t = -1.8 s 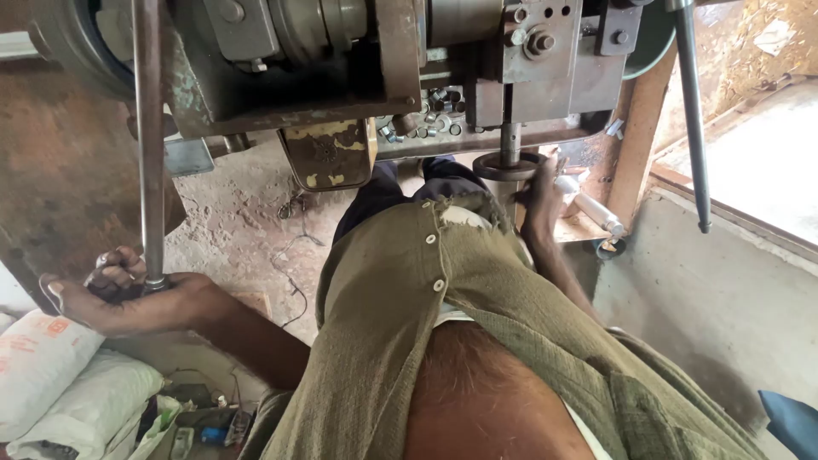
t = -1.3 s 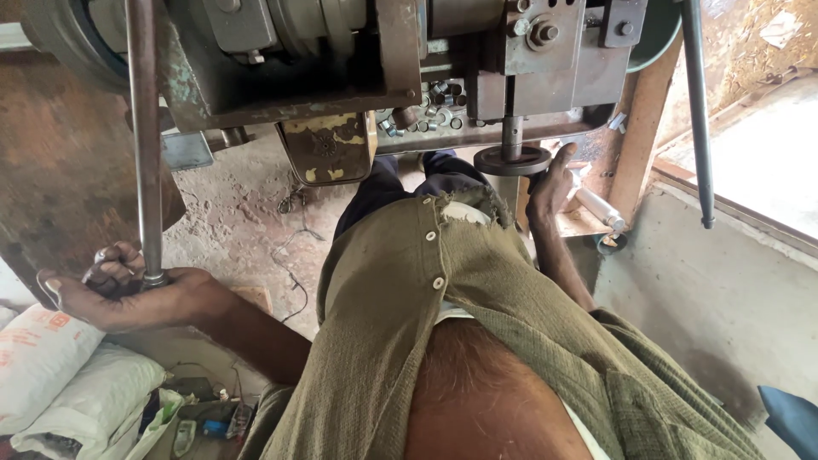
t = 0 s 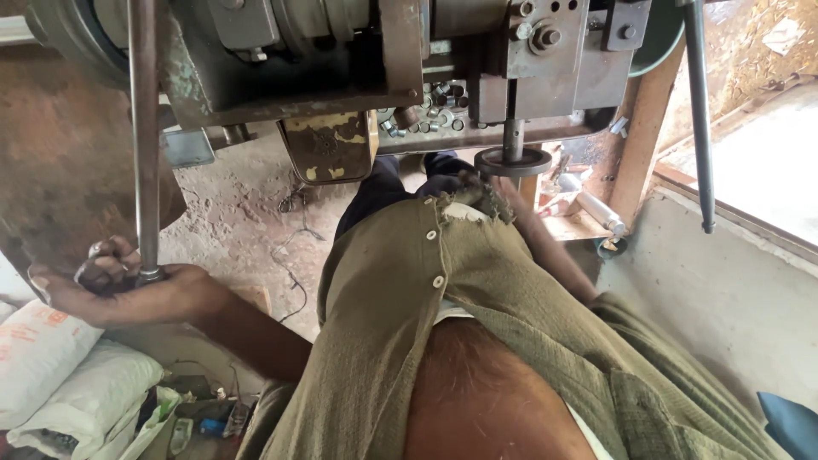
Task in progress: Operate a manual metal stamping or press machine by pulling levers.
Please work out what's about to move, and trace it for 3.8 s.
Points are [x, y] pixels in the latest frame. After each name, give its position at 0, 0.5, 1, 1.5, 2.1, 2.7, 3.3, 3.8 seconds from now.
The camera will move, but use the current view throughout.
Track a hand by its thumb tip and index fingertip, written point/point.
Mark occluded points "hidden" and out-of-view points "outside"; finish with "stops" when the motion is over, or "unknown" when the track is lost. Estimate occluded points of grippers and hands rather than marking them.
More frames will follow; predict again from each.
left hand: [108, 275]/[46, 279] [76, 304]/[44, 270] [116, 271]/[61, 280] [82, 303]/[43, 268] [94, 298]/[51, 274] [97, 296]/[47, 274] [79, 304]/[46, 272] [81, 305]/[46, 276]
right hand: [493, 182]/[489, 171] [505, 179]/[498, 176] [575, 152]/[530, 165] [569, 157]/[529, 168] [497, 189]/[488, 184] [527, 180]/[522, 172] [573, 152]/[531, 165] [578, 149]/[530, 160]

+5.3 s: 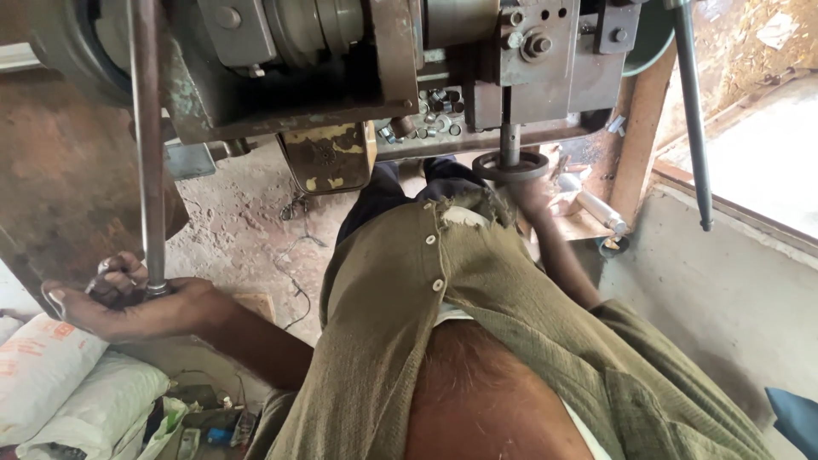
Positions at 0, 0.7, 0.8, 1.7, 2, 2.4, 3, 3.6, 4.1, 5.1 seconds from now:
long steel lever: [150, 148] [153, 151] [152, 151] [159, 152] [177, 148] [165, 147] [169, 155] [166, 152] [164, 150] [160, 146]
left hand: [83, 311]/[49, 281] [100, 318]/[64, 287] [96, 317]/[61, 286] [82, 316]/[59, 280] [132, 287]/[88, 294] [87, 310]/[63, 278] [97, 313]/[68, 277] [111, 309]/[69, 284] [100, 311]/[72, 275] [85, 310]/[63, 272]
right hand: [502, 175]/[505, 157] [575, 153]/[528, 166] [575, 153]/[528, 165] [503, 186]/[492, 177] [505, 193]/[494, 177] [515, 170]/[507, 167] [578, 156]/[532, 164] [577, 154]/[530, 169] [523, 184]/[513, 190] [508, 176]/[500, 183]

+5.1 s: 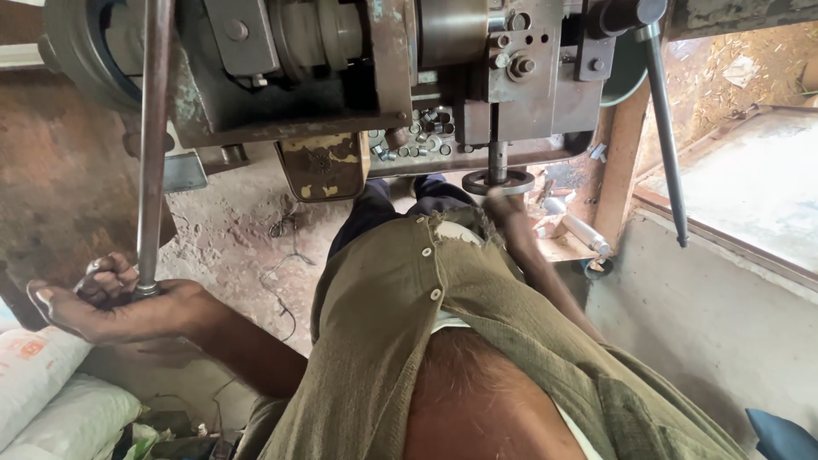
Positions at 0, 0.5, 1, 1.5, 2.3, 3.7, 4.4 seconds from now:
left hand: [61, 312]/[39, 273] [64, 310]/[36, 273] [63, 304]/[45, 273] [66, 308]/[49, 274] [46, 303]/[31, 274] [61, 308]/[33, 278] [46, 306]/[32, 274]
right hand: [495, 191]/[487, 198] [560, 167]/[514, 177] [537, 173]/[513, 175] [508, 204]/[496, 206] [496, 189]/[483, 179] [495, 180]/[484, 190] [477, 193]/[474, 182]

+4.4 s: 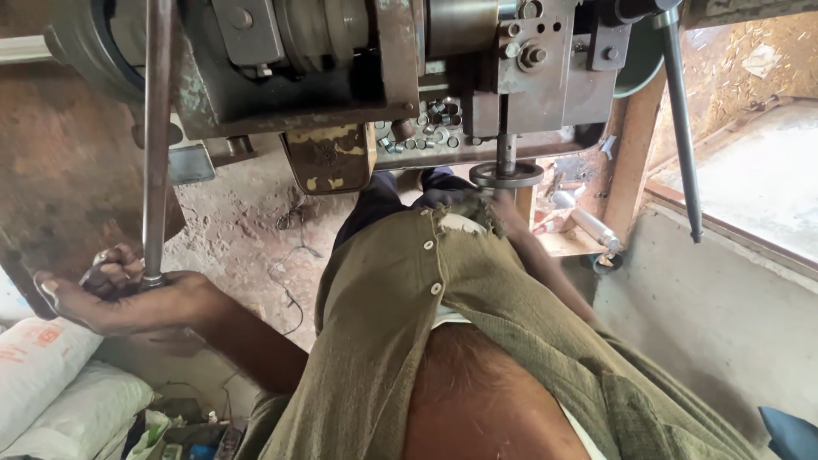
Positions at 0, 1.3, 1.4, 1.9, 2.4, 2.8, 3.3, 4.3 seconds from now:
left hand: [59, 299]/[46, 268] [85, 309]/[54, 269] [85, 305]/[53, 270] [121, 265]/[76, 279] [61, 299]/[44, 263] [69, 304]/[47, 267] [73, 304]/[49, 266] [104, 294]/[70, 268]
right hand: [485, 189]/[482, 178] [552, 170]/[519, 178] [493, 179]/[489, 186] [487, 182]/[471, 180] [507, 199]/[506, 190] [525, 181]/[498, 194] [566, 168]/[521, 182] [494, 200]/[483, 199]

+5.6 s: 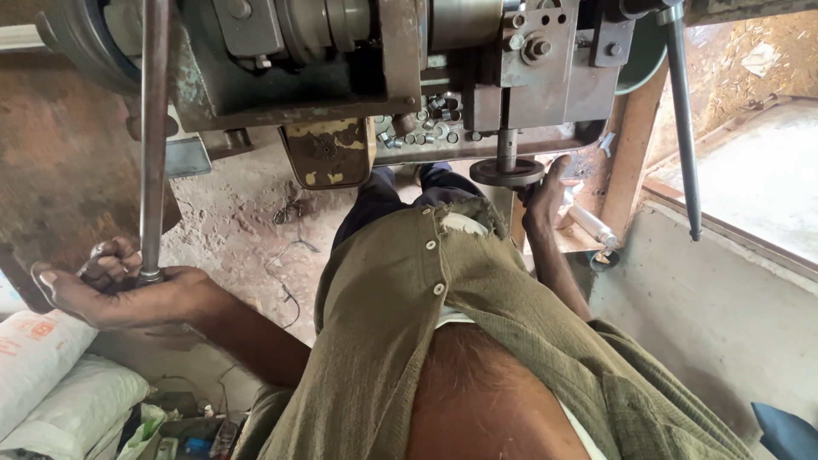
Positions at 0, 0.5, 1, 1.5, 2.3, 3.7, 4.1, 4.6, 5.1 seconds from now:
left hand: [71, 300]/[41, 261] [91, 296]/[54, 264] [73, 293]/[49, 259] [80, 301]/[39, 279] [86, 302]/[43, 267] [63, 305]/[33, 271] [92, 295]/[43, 275] [77, 304]/[41, 267] [74, 311]/[39, 272]
right hand: [570, 161]/[521, 174] [525, 167]/[507, 182] [492, 194]/[484, 191] [490, 196]/[488, 194] [566, 163]/[521, 174] [476, 189]/[480, 182] [510, 181]/[488, 169] [565, 162]/[518, 174] [560, 166]/[516, 177]

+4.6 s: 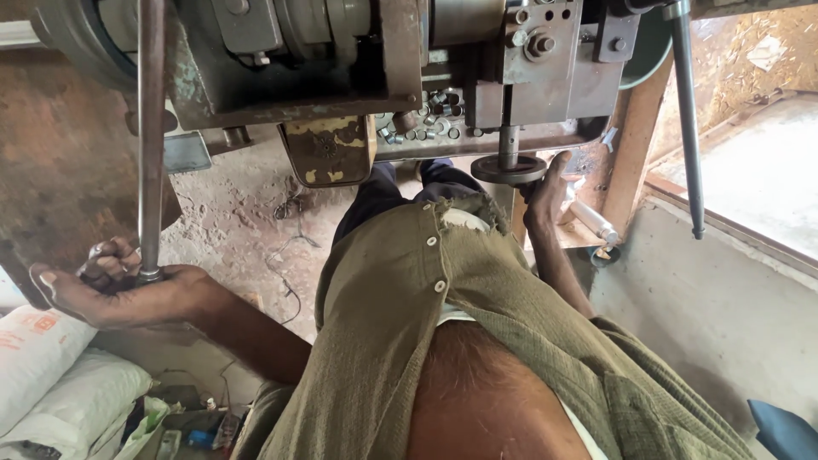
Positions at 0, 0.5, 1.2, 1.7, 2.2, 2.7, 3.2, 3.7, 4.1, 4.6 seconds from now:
left hand: [80, 299]/[43, 262] [77, 306]/[42, 267] [94, 310]/[60, 277] [86, 299]/[43, 271] [75, 300]/[42, 266] [59, 299]/[27, 266] [68, 299]/[38, 264] [100, 288]/[60, 266] [81, 300]/[43, 268] [89, 302]/[46, 268]
right hand: [570, 157]/[522, 169] [565, 161]/[520, 172] [486, 184]/[477, 166] [520, 180]/[513, 170] [568, 157]/[525, 164] [567, 152]/[519, 162] [504, 165]/[497, 167] [488, 172]/[482, 165] [517, 174]/[518, 159] [567, 159]/[526, 167]

